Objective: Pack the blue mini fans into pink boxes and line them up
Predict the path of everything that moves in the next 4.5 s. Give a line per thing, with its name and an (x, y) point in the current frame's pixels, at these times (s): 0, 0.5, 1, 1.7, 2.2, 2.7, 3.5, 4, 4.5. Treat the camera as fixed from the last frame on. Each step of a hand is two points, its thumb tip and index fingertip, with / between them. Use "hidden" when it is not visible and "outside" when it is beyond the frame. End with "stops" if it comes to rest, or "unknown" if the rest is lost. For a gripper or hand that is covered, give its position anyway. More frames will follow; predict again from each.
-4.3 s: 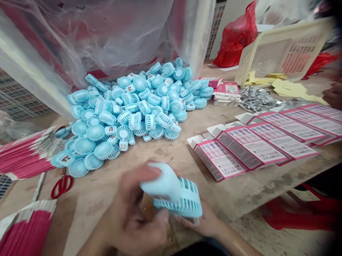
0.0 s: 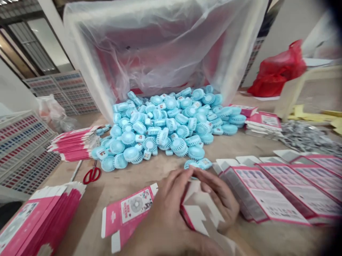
pink fan box: (202, 212) (202, 213) (191, 201) (214, 228) (206, 206) (209, 218) (237, 187) (247, 195) (247, 195)
blue mini fan: (194, 165) (194, 165) (194, 165) (194, 165) (177, 153) (222, 189) hidden hidden hidden
pink fan box: (130, 213) (130, 213) (130, 213) (130, 213) (130, 213) (130, 213) (130, 213) (142, 216) (216, 203)
left hand: outside/(191, 173) (185, 195)/(197, 180) (189, 201)/(187, 200) (197, 219)/(206, 206) (172, 146)/(177, 145) (216, 200)/(200, 152) (231, 189)/(222, 178) (170, 206)/(158, 183) unknown
right hand: (204, 185)/(202, 172) (219, 222)/(210, 197) (200, 206)/(204, 184) (212, 249)/(216, 215) (207, 236)/(203, 214) (207, 237)/(202, 208) (249, 221)/(230, 203) (220, 211)/(216, 197) (218, 195)/(215, 177)

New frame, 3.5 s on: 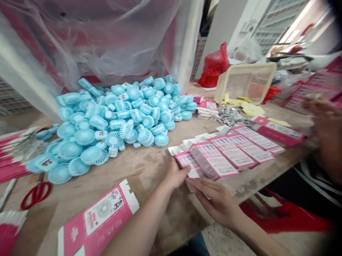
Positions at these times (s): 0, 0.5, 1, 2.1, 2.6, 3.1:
pink fan box: (190, 166) (196, 171) stops
pink fan box: (99, 219) (106, 226) (166, 192) (163, 197) (149, 197) (150, 201)
left hand: (189, 167)/(182, 159) (139, 200)/(126, 181) unknown
right hand: (199, 190)/(186, 181) (180, 189)/(176, 179) (175, 178)/(171, 163) (180, 201)/(177, 189) (164, 203)/(162, 190) (160, 222)/(158, 196)

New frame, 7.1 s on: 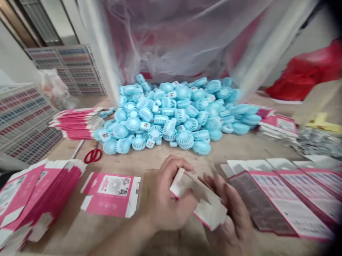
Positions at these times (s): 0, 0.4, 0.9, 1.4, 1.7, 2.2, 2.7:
pink fan box: (199, 199) (212, 201) (195, 202) (187, 207) (188, 206) (192, 191) (189, 197)
blue mini fan: (123, 146) (123, 146) (123, 146) (123, 146) (125, 151) (196, 208) (192, 202)
left hand: (202, 199)/(197, 174) (212, 204)/(215, 201) (180, 185)/(185, 186) (142, 162)/(141, 150) (128, 150)/(124, 146) (185, 218)/(191, 185) (185, 214)/(192, 206)
right hand: (228, 220)/(236, 196) (222, 209)/(232, 188) (201, 219)/(215, 197) (184, 227)/(183, 204) (183, 226)/(183, 211) (182, 223)/(180, 206) (179, 225)/(179, 200)

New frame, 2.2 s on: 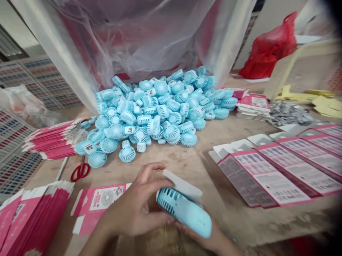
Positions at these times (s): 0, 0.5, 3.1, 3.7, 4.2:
pink fan box: (183, 188) (177, 198) (232, 183) stops
pink fan box: (99, 205) (99, 205) (198, 213) (175, 198) (169, 192)
left hand: (174, 222)/(176, 185) (175, 218)/(180, 207) (182, 206)/(200, 187) (166, 187)/(172, 185) (142, 167)/(139, 153)
right hand: (179, 223)/(175, 206) (176, 226)/(174, 199) (211, 205)/(204, 193) (188, 213)/(191, 193) (180, 219)/(180, 194)

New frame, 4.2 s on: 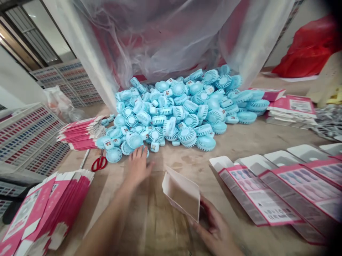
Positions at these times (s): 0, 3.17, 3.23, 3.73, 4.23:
pink fan box: (182, 193) (317, 201) stops
pink fan box: hidden (207, 204) (204, 203) (216, 216) (227, 215)
left hand: (155, 165)/(153, 151) (222, 229)/(173, 160) (222, 226)/(173, 159) (237, 238)/(177, 168) unknown
right hand: (192, 222)/(193, 197) (213, 217)/(208, 194) (218, 216)/(210, 193) (239, 198)/(231, 174) (226, 183)/(209, 166)

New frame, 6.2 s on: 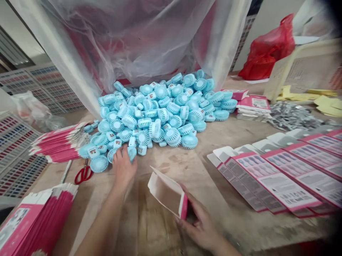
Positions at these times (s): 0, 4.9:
pink fan box: (168, 193) (265, 151)
left hand: (141, 162)/(136, 151) (232, 180)/(186, 155)

